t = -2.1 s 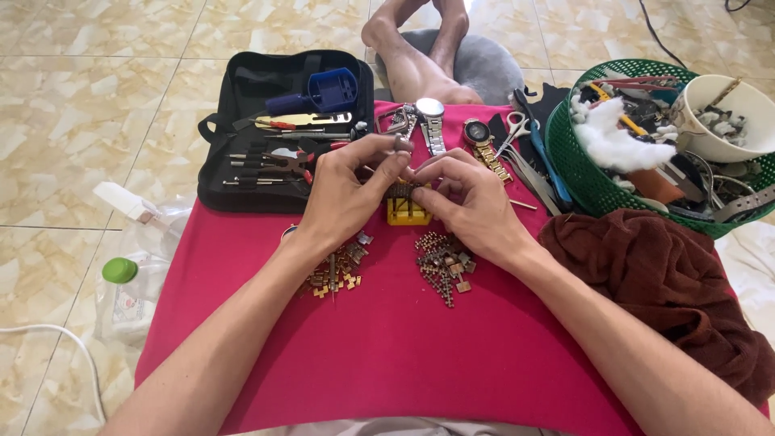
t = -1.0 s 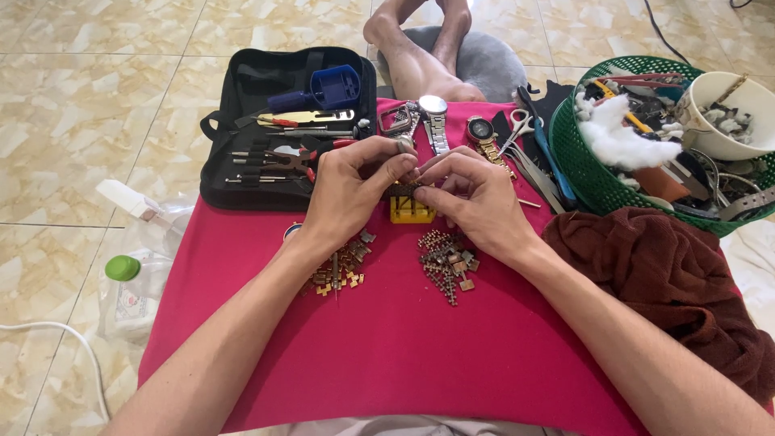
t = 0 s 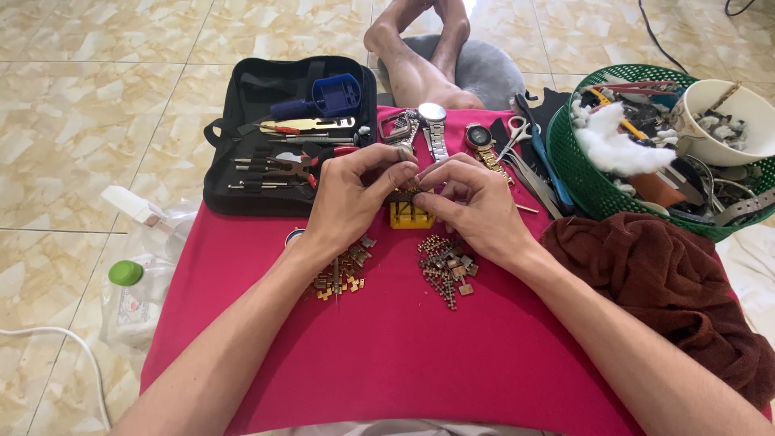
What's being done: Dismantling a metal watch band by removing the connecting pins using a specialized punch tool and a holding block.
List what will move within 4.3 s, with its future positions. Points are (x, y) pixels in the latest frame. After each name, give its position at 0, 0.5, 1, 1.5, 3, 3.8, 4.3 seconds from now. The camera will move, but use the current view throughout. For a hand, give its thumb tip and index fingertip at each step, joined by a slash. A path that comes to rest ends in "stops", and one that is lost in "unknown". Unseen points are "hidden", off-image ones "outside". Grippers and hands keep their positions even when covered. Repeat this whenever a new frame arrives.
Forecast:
metal pin punch: (406, 155) (412, 160) (413, 163) (414, 164) (413, 169) stops
small watchmaker's hammer: (524, 207) (524, 207) (524, 207) (524, 207) (463, 151) (462, 150) (463, 160)
left hand: (411, 165)/(415, 160) (417, 171)/(421, 158) (417, 172)/(419, 160) (417, 174)/(416, 162) (411, 185)/(419, 168) (412, 186)/(419, 170) (413, 186)/(412, 179)
right hand: (419, 197)/(420, 189) (424, 195)/(419, 187) (424, 196)/(420, 186) (424, 196)/(419, 188) (485, 159)/(471, 156) (489, 154)/(474, 152) (484, 170)/(478, 164)

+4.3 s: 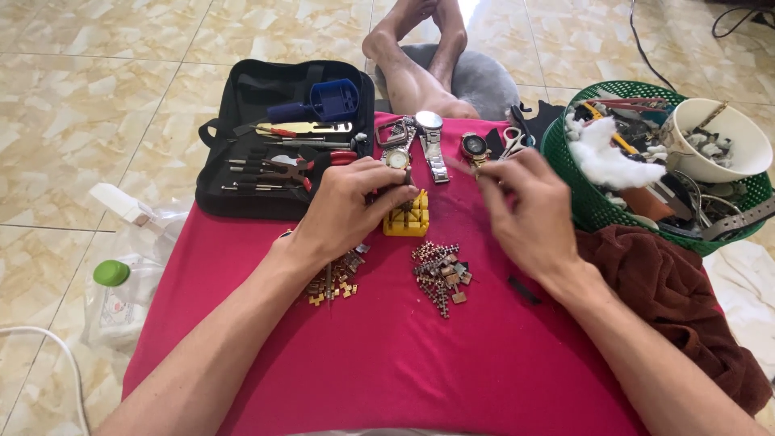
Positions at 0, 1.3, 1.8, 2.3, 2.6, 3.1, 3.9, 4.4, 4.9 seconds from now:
metal watch band section: (404, 206) (393, 187) (384, 183) (385, 188) (389, 195) (392, 198) (399, 201) stops
metal pin punch: (407, 177) (381, 141) (369, 134) (372, 137) (385, 152) (390, 153) (383, 141) (401, 159) (405, 167)
small watchmaker's hammer: (463, 167) (520, 218) stops
left hand: (412, 191)/(411, 184) (397, 156)/(396, 162) (384, 147)/(383, 154) (388, 149)/(386, 158) (398, 158)/(395, 164) (401, 159)/(398, 162) (396, 153)/(398, 157) (407, 171)/(406, 173) (409, 181)/(409, 175)
right hand: (483, 177)/(476, 171) (422, 210)/(421, 207) (427, 244)/(430, 246) (439, 259)/(426, 252) (424, 197)/(422, 190) (393, 236)/(408, 190) (412, 206)/(410, 197) stops

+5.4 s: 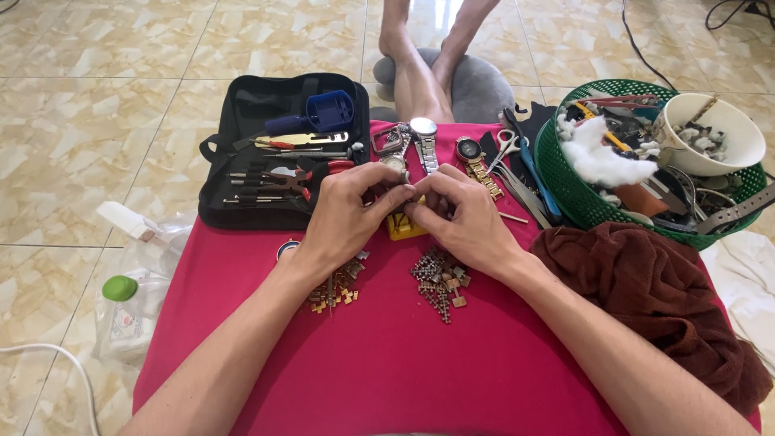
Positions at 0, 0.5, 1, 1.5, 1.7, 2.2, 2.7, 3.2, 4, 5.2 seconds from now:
metal pin punch: (404, 177) (399, 167) (392, 166) (385, 162) (391, 162) (393, 164) (396, 163) stops
yellow holding block: (404, 225) (404, 225) (404, 225) (404, 225) (404, 225) (404, 225) (404, 225) (404, 225) (404, 225) (412, 211)
left hand: (408, 186)/(407, 179) (403, 180)/(406, 167) (396, 178)/(407, 167) (391, 171)/(401, 167) (393, 171)/(401, 167) (400, 179)/(403, 171) (400, 176)/(401, 171) (398, 171)/(402, 164) (399, 170)/(405, 166) (405, 171)/(405, 164)
right hand: (412, 209)/(411, 201) (412, 208)/(409, 200) (412, 206)/(408, 197) (413, 209)/(406, 200) (413, 208)/(407, 198) (412, 208)/(406, 199) (415, 207)/(409, 197) (416, 204)/(410, 196) (420, 202)/(412, 194) (410, 230)/(409, 178)

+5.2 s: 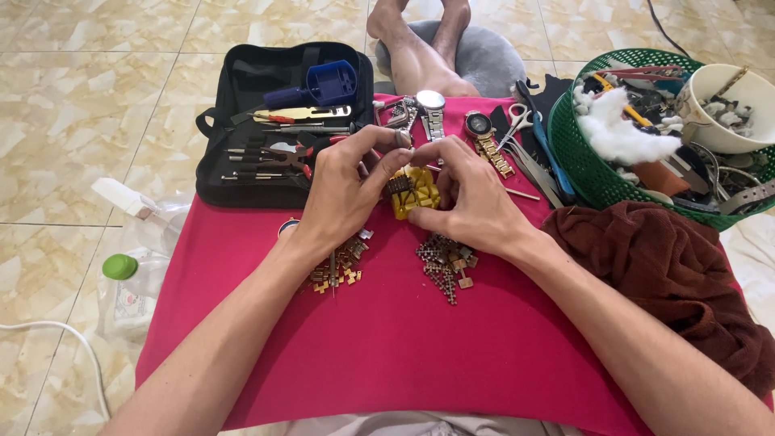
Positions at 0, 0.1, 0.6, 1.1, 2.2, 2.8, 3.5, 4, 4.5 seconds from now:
metal pin punch: (402, 140) (402, 140) (402, 138) (398, 136) (404, 142) (406, 146) (406, 153) stops
small watchmaker's hammer: (518, 194) (518, 194) (518, 194) (518, 194) (518, 194) (518, 194) (454, 145) (459, 136) (458, 143)
left hand: (408, 150)/(408, 143) (407, 150)/(407, 143) (408, 149)/(408, 142) (402, 144)/(402, 140) (407, 152)/(411, 144) (410, 155)/(412, 147) (410, 162)/(413, 150) (409, 167)/(414, 153) (409, 168)/(415, 153)
right hand: (413, 214)/(412, 159) (418, 214)/(415, 163) (416, 183)/(410, 163) (413, 183)/(409, 166) (419, 182)/(413, 166) (418, 183)/(412, 169) (472, 152)/(469, 150) (480, 141)/(473, 144) (481, 146)/(471, 149)

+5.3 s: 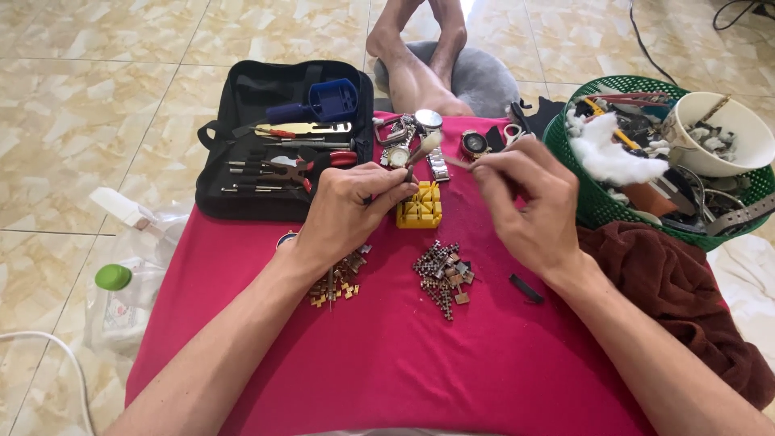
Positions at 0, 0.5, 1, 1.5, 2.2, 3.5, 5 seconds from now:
metal watch band section: hidden hidden hidden (389, 175) (397, 188) (397, 199) (393, 205)
metal pin punch: (409, 176) (411, 177) (400, 161) (370, 126) (382, 140) (378, 143) (384, 140)
small watchmaker's hammer: (460, 163) (462, 158) (441, 182) (520, 211) stops
left hand: (410, 186)/(418, 173) (408, 188)/(417, 175) (408, 178)/(415, 166) (389, 145)/(393, 133) (399, 156)/(400, 149) (396, 151)/(395, 155) (405, 154)/(397, 157)
right hand: (478, 162)/(472, 166) (488, 158)/(478, 165) (457, 186)/(458, 185) (410, 191)/(410, 188) (423, 216)/(428, 218) (422, 238)/(432, 238) (412, 203)/(409, 195)

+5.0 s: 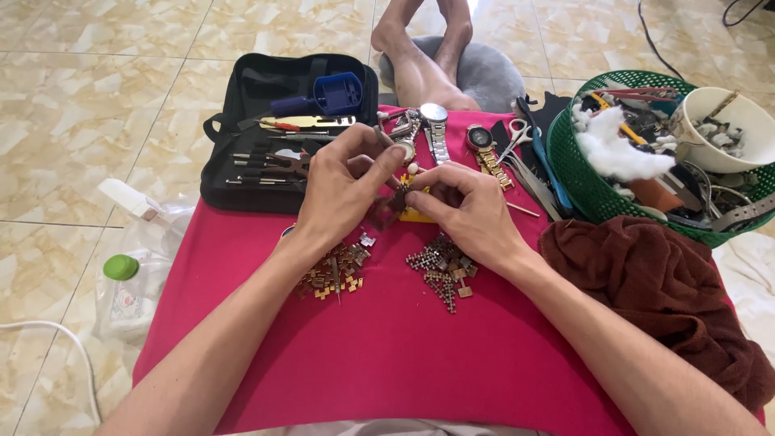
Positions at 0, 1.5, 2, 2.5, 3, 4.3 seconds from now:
metal watch band section: (394, 201) (389, 177) (402, 179) (401, 185) stops
metal pin punch: (384, 137) (367, 126) (379, 132) (391, 141) (392, 148) (398, 154)
left hand: (405, 150)/(397, 153) (392, 134)/(391, 136) (398, 143)/(396, 147) (405, 155)/(406, 149) (407, 158)/(412, 149) (409, 165)/(412, 159)

